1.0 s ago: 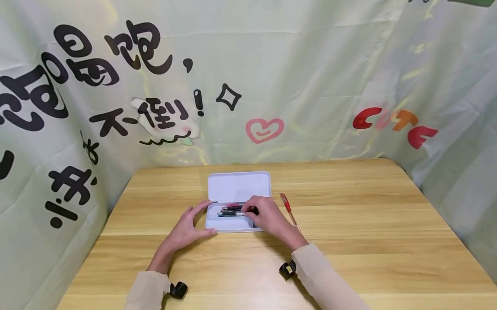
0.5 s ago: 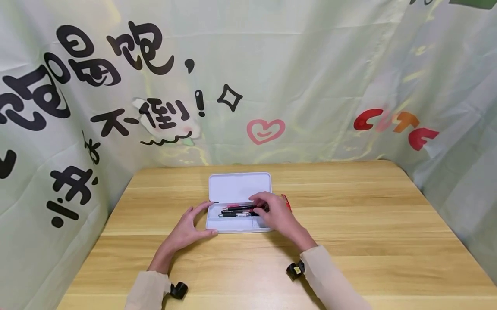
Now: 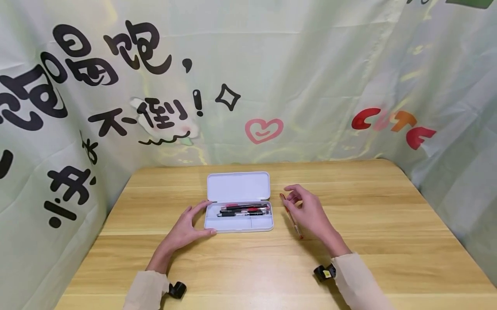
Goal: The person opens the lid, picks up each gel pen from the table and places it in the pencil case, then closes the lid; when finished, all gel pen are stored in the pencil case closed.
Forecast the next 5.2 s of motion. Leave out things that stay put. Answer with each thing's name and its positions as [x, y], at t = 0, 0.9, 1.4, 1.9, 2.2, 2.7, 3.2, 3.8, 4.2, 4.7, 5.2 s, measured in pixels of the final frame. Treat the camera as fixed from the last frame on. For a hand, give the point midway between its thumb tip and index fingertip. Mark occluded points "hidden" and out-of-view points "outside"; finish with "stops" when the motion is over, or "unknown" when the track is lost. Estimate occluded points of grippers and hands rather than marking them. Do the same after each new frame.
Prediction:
pale lavender pencil case: [239, 202] [239, 202] [239, 202] [239, 202] [239, 202] [239, 202] [239, 202] [239, 202] [239, 204] [238, 213] [238, 216]
red gel pen: [291, 216] [296, 212] [282, 200] [260, 199] [250, 202] [243, 210] [243, 210] [243, 210] [243, 210] [243, 210] hidden
right hand: [288, 198] [301, 213] [290, 202] [269, 202] [258, 204] [250, 209] [259, 201] [274, 199] [274, 200] [276, 201] [271, 210]

